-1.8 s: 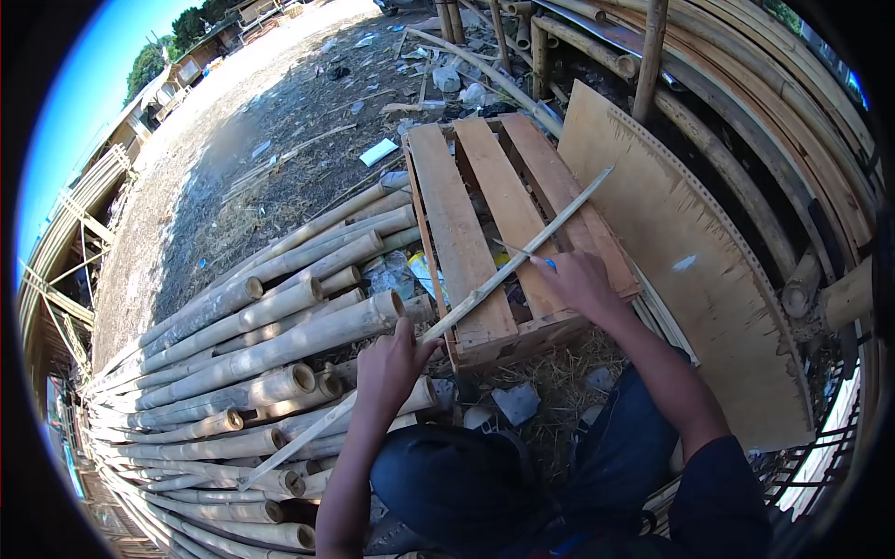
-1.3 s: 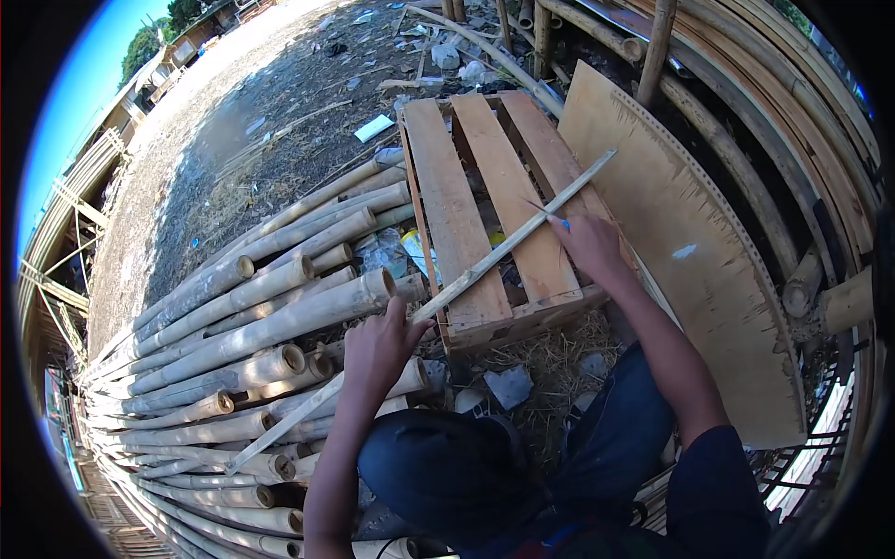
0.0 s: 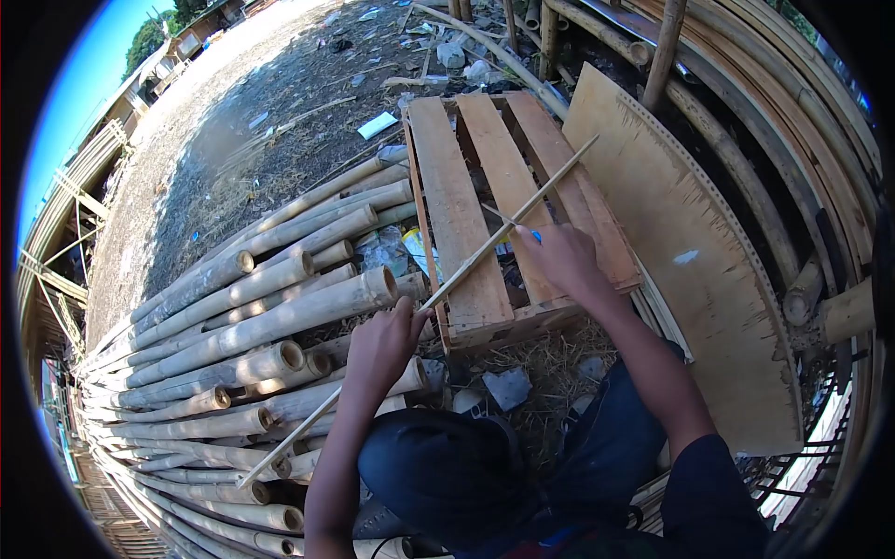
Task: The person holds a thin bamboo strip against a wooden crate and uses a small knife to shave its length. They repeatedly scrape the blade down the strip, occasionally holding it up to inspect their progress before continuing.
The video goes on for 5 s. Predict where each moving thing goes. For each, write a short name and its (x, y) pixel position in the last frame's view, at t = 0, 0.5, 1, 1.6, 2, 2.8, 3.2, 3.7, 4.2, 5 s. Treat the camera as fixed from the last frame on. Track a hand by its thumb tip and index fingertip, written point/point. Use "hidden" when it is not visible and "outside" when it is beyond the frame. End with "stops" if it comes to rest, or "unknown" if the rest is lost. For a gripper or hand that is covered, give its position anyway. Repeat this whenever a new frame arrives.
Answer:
thin bamboo strip: (431, 302) (429, 302) (427, 305) (429, 303) (427, 305) (437, 294) (443, 288) stops
small knife with blue handle: (526, 231) (547, 215) (548, 214) (509, 243) (550, 201) (509, 235) (489, 254) (467, 270) (472, 267) (489, 249)
left hand: (429, 313)/(403, 321) (428, 313)/(402, 320) (427, 314)/(403, 320) (427, 314)/(410, 302) (428, 314)/(404, 321) stops
right hand: (520, 234)/(543, 255) (538, 214)/(562, 237) (533, 213)/(555, 238) (503, 240)/(530, 265) (535, 204)/(556, 227) (511, 231)/(537, 252) (494, 249)/(520, 264) (465, 272)/(492, 289) (471, 268)/(501, 278) (485, 252)/(513, 264)

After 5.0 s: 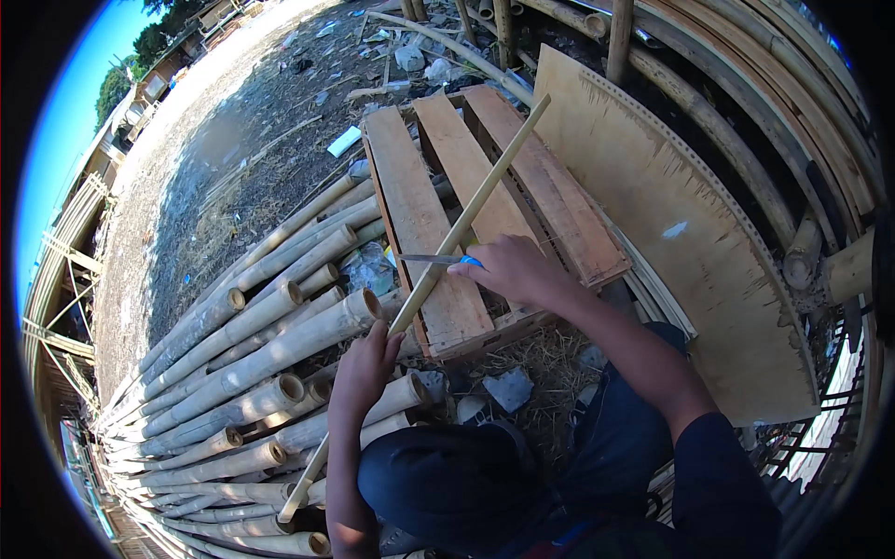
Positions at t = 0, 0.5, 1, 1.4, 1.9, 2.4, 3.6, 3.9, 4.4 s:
thin bamboo strip: (414, 302) (410, 308) (405, 321) (396, 331) (406, 310) (420, 308) (419, 293) (397, 302) (385, 340)
small knife with blue handle: (459, 260) (466, 234) (480, 231) (520, 198) (523, 193) (511, 201) (492, 208) (490, 217) (471, 246)
left hand: (401, 336)/(384, 344) (399, 340)/(383, 336) (386, 363)/(368, 363) (381, 380)/(357, 364) (442, 279)/(425, 265) (439, 277)/(427, 264) (429, 283)/(424, 273) (412, 290)/(407, 277) (412, 313)/(397, 328)
right hand: (454, 265)/(487, 271) (466, 235)/(498, 250) (478, 231)/(510, 246) (514, 193)/(540, 211) (514, 192)/(539, 214) (500, 200)/(528, 227) (484, 208)/(511, 230) (480, 218)/(510, 239) (466, 248)/(501, 262)

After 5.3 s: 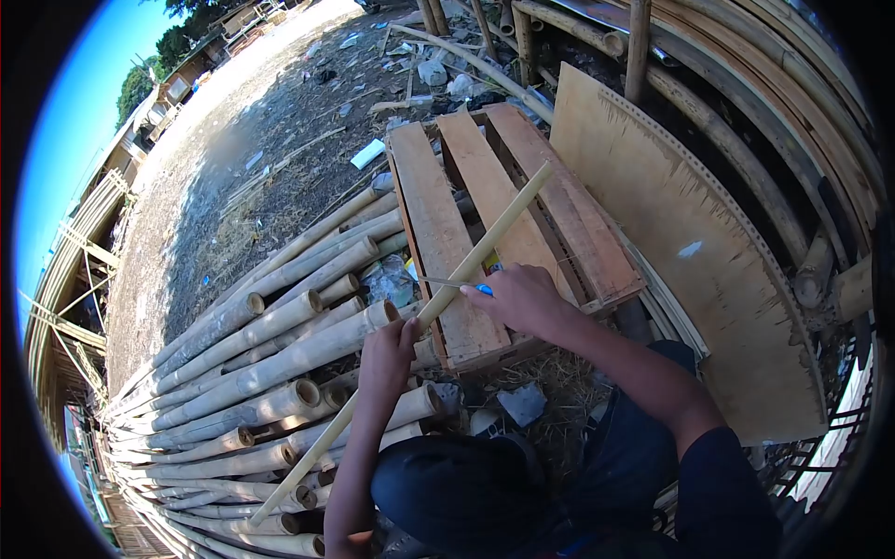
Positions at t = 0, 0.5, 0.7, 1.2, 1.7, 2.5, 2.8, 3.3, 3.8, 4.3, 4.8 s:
thin bamboo strip: (406, 337) (394, 353) (392, 349) (400, 361) (404, 365) (398, 369) (389, 374) (398, 368) (396, 370) (403, 368) (405, 362)
small knife with blue handle: (473, 286) (477, 284) (479, 282) (506, 255) (533, 218) (554, 194) (558, 188) (596, 182) (563, 193) (568, 188) (491, 262)
left hand: (415, 319)/(410, 340) (424, 331)/(414, 320) (419, 331)/(418, 304) (425, 340)/(437, 301) (430, 343)/(443, 300) (427, 346)/(438, 305) (426, 345)/(437, 305) (419, 346)/(432, 306) (426, 345)/(440, 305) (429, 348)/(444, 307) (431, 334)/(437, 300)
right hand: (467, 292)/(503, 303) (472, 290)/(508, 302) (473, 286)/(509, 300) (505, 253)/(534, 271) (521, 230)/(547, 246) (537, 206)/(562, 218) (543, 201)/(570, 213) (586, 179)/(607, 197) (547, 201)/(576, 219) (568, 187)/(592, 200) (485, 263)/(520, 279)

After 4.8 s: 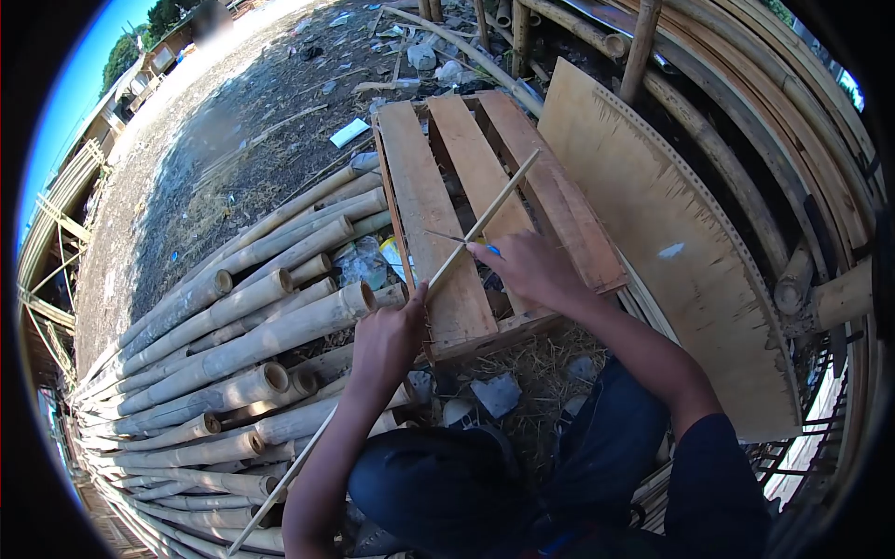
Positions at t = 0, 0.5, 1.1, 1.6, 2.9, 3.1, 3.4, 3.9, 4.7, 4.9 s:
thin bamboo strip: (386, 347) (382, 350) (382, 348) (387, 339) (395, 337) (401, 330) (394, 322) (419, 289) (486, 158) (505, 175)
small knife with blue handle: (481, 246) (506, 225) (557, 171) (488, 257) (557, 176) (575, 179) (594, 156) (614, 191) (553, 259) (544, 241)
left hand: (414, 317)/(422, 282) (418, 315)/(421, 283) (415, 322)/(422, 288) (423, 317)/(425, 285) (428, 318)/(431, 286) (427, 320)/(431, 288) (411, 322)/(425, 283) (358, 295)/(399, 274) (500, 356)/(492, 313) (518, 395)/(506, 348)
right hand: (476, 245)/(509, 265) (500, 220)/(534, 238) (552, 170)/(573, 188) (483, 253)/(518, 274) (544, 179)/(564, 198) (568, 172)/(586, 192) (584, 151)/(592, 177) (635, 173)/(628, 215) (526, 272)/(545, 280) (532, 246)/(529, 270)

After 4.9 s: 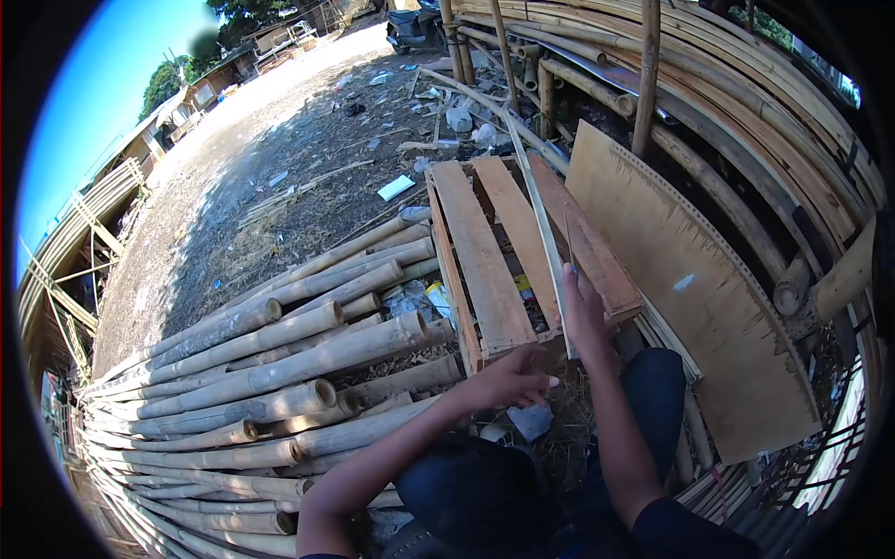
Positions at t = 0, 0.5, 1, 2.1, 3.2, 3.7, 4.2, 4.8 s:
thin bamboo strip: (541, 217) (530, 173) (363, 163) (284, 2) (358, 160) (472, 236) (516, 264) (524, 261)
small knife with blue handle: (572, 266) (585, 300) (579, 301) (524, 171) (552, 247) (543, 303) (537, 311) (574, 330)
left hand: (556, 381)/(544, 353) (468, 269)/(468, 254) (317, 126)/(332, 132) (298, 9)/outside (373, 177)/(403, 174) (494, 374)/(503, 354) (494, 417)/(484, 413) (477, 390)/(488, 395)
right hand: (563, 268)/(561, 291) (568, 311)/(582, 304) (574, 310)/(580, 287) (510, 204)/(514, 152) (537, 277)/(542, 257) (518, 334)/(542, 327) (503, 318)/(520, 325) (567, 330)/(557, 343)

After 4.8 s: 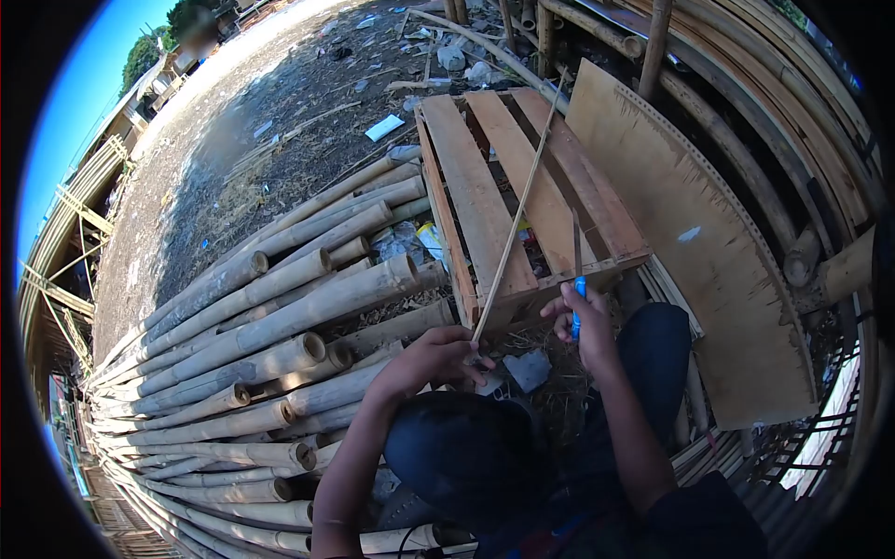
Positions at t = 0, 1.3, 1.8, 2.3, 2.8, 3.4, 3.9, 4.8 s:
thin bamboo strip: (524, 198) (530, 195) (533, 199) (536, 202) (533, 199) (537, 195) (539, 200) (544, 207)
small knife with blue handle: (579, 278) (485, 331) (523, 289) (491, 328) (491, 312) (500, 316) (510, 308) (503, 321)
left hand: (473, 343)/(484, 348) (484, 345)/(492, 352) (484, 346)/(488, 354) (485, 350)/(492, 355) (482, 340)/(487, 346) (485, 347)/(488, 355) (488, 351)/(490, 359) (486, 358)/(489, 364)
right hand: (572, 277)/(560, 291) (484, 336)/(502, 344) (509, 300)/(531, 312) (485, 337)/(514, 338) (485, 323)/(513, 328) (500, 320)/(520, 331) (504, 314)/(527, 324) (497, 329)/(522, 335)

